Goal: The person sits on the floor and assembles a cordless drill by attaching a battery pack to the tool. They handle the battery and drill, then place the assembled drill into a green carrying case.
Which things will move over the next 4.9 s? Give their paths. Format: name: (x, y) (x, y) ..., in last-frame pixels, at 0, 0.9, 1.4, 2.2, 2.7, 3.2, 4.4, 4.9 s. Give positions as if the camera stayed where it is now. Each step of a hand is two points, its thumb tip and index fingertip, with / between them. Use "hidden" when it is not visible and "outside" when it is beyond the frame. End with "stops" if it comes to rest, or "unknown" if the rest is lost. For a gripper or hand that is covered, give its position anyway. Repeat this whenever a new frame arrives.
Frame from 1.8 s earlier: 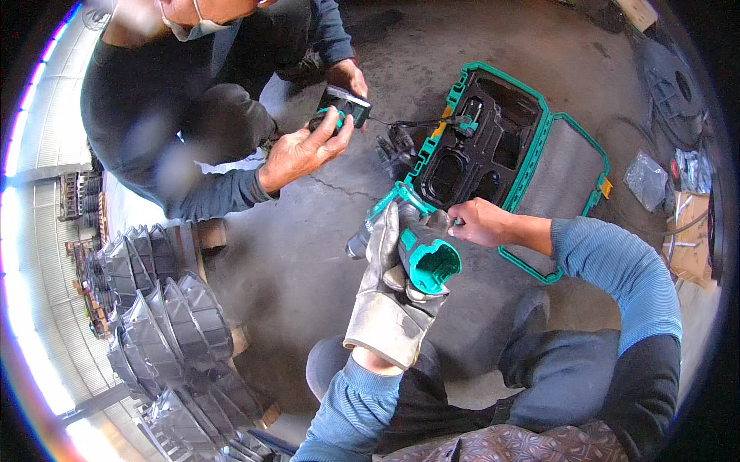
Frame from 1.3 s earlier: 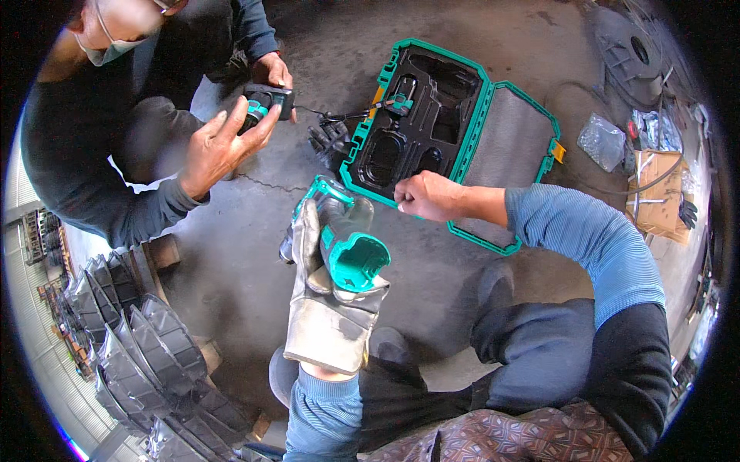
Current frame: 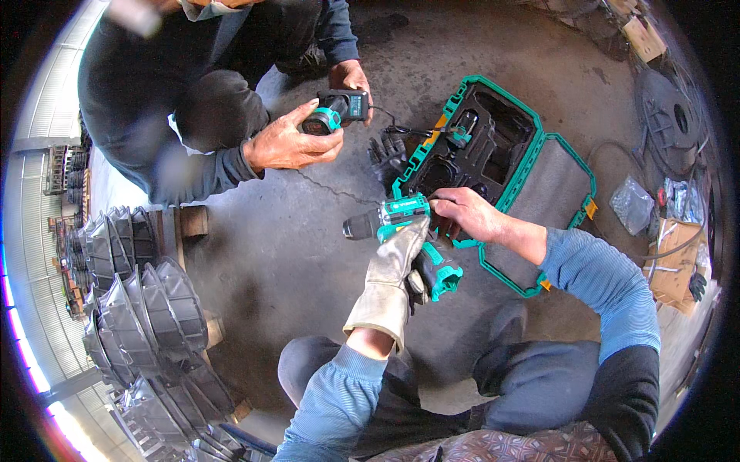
green and black cordless drill: (410, 226) (529, 238) (523, 219) (529, 219) stops
black and green battery pack: (327, 118) (327, 118) (327, 118) (333, 126) (406, 201) (318, 252) (315, 247) (343, 245)
left hand: (414, 218)/(424, 224) (538, 280)/(523, 275) (523, 252)/(507, 245) (382, 216)/(390, 208) (430, 244)/(356, 166) (386, 254)/(312, 203) (331, 237)/(330, 211) (368, 227)/(360, 207)
right hand: (432, 206)/(428, 214) (519, 251)/(525, 221) (524, 217)/(540, 190) (344, 112)/(358, 100) (446, 152)/(417, 158) (365, 188)/(339, 200) (348, 217)/(332, 196) (354, 190)/(342, 201)

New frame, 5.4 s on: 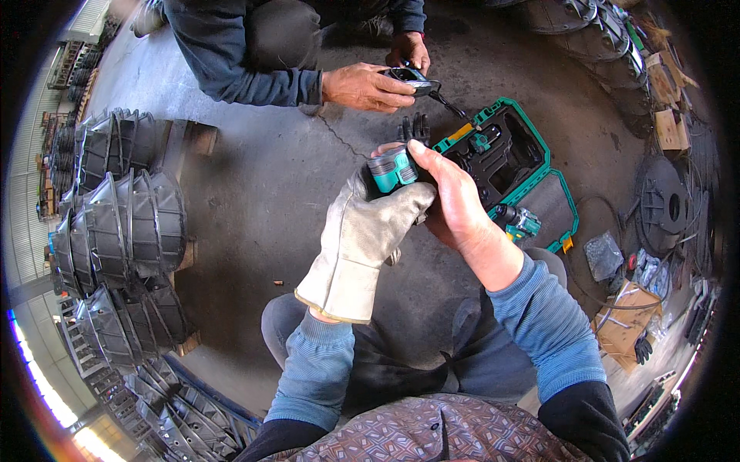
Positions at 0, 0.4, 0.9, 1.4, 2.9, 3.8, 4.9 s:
black and green battery pack: (397, 172) (391, 177) (387, 182) (373, 186) (364, 175) (384, 182) (434, 125)
left hand: (427, 190)/(410, 175) (409, 199)/(404, 182) (398, 194)/(395, 190) (411, 218)/(392, 195) (374, 182)/(361, 159) (362, 178)/(362, 192) (360, 177)/(354, 186)
right hand: (417, 138)/(381, 152) (397, 155)/(378, 142) (394, 183)/(383, 150) (391, 201)/(379, 161) (386, 170)/(377, 142) (397, 157)/(368, 165) (451, 112)/(439, 122)

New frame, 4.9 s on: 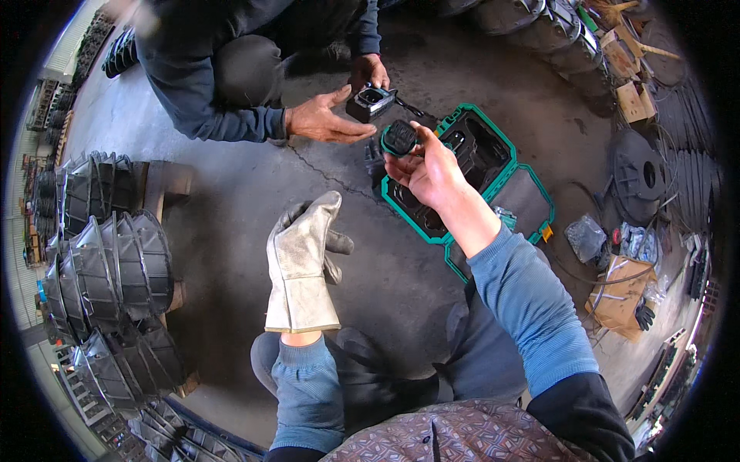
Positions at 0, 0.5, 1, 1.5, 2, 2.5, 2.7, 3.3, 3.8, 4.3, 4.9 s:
black and green battery pack: (399, 140) (399, 131) (394, 136) (375, 149) (373, 148) (359, 153) (358, 148) (341, 85) stops
left hand: (333, 197)/(329, 207) (335, 198)/(330, 207) (341, 199)/(335, 203) (386, 198)/(373, 170) (393, 221)/(391, 191) (379, 223)/(373, 195) (375, 225)/(369, 195) (362, 210)/(352, 187) (331, 185)/(317, 177) (303, 172)/(304, 179) (251, 195)/(293, 170)
right hand: (414, 125)/(403, 136) (417, 129)/(394, 138) (411, 128)/(384, 140) (390, 142)/(354, 152) (382, 148)/(345, 160) (376, 158)/(347, 172) (377, 148)/(357, 161) (376, 144)/(371, 130) (351, 219)/(361, 217) (360, 215)/(365, 212) (332, 230)/(338, 208)

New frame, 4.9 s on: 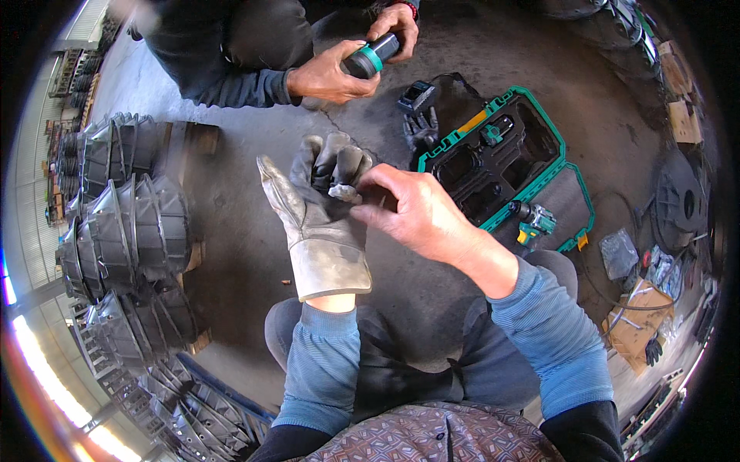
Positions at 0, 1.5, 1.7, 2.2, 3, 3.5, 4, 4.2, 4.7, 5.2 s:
left hand: (269, 171)/(319, 143) (325, 144)/(297, 112) (363, 143)/(344, 120) (441, 186)/(438, 174) (428, 157)/(427, 151) (427, 163)/(422, 154) (436, 171)/(428, 163) stops
right hand: (358, 215)/(367, 190) (377, 163)/(383, 161) (404, 150)/(411, 149) (482, 151)/(484, 151) (476, 215)/(476, 214) (494, 160)/(499, 154) (488, 145)/(499, 118) (488, 144)/(500, 119) (444, 124)/(448, 108) (400, 87)/(400, 98)

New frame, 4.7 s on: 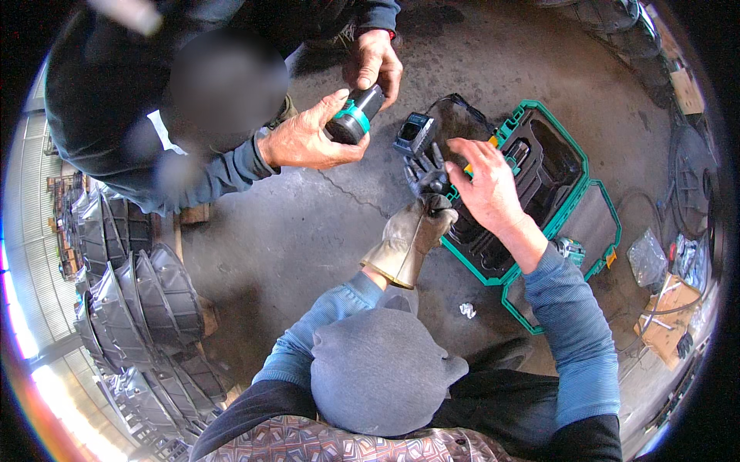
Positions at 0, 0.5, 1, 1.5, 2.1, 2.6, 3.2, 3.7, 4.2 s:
black and green battery pack: (355, 115) (355, 115) (355, 115) (355, 115) (355, 115) (355, 115) (388, 127) (488, 203) (498, 254)
left hand: (450, 218)/(440, 211) (453, 215)/(439, 208) (451, 213)/(445, 194) (429, 213)/(427, 198) (427, 207)/(426, 198) (438, 216)/(437, 200) (440, 210)/(436, 189) (424, 164)/(436, 139) (472, 203)/(475, 190)
right hand: (452, 166)/(454, 146) (394, 134)/(396, 143) (406, 119)/(396, 138) (423, 159)/(412, 169) (425, 164)/(416, 172) (414, 158)/(412, 154) (381, 131)/(380, 127) (482, 186)/(455, 190) (482, 204)/(452, 216)

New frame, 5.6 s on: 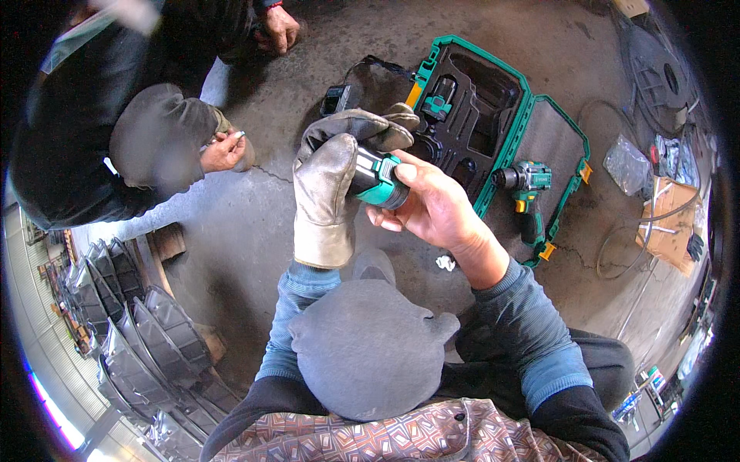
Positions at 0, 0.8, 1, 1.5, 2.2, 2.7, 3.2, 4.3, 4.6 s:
black and green battery pack: (376, 178) (381, 168) (377, 170) (380, 167) (355, 165) (352, 155) (355, 163) stops
left hand: (341, 134)/(369, 117) (348, 158)/(359, 134) (364, 168)/(364, 134) (352, 127)/(368, 106) (314, 149)/(333, 124) (315, 127)/(343, 103) (315, 142)/(336, 116) (326, 135)/(341, 105) (328, 137)/(343, 108)
right hand: (408, 160)/(365, 160) (376, 173)/(373, 150) (372, 179)/(373, 155) (367, 171)/(370, 154) (360, 188)/(364, 144) (367, 188)/(370, 137) (360, 180)/(361, 151) (353, 202)/(371, 137) (367, 174)/(359, 145)

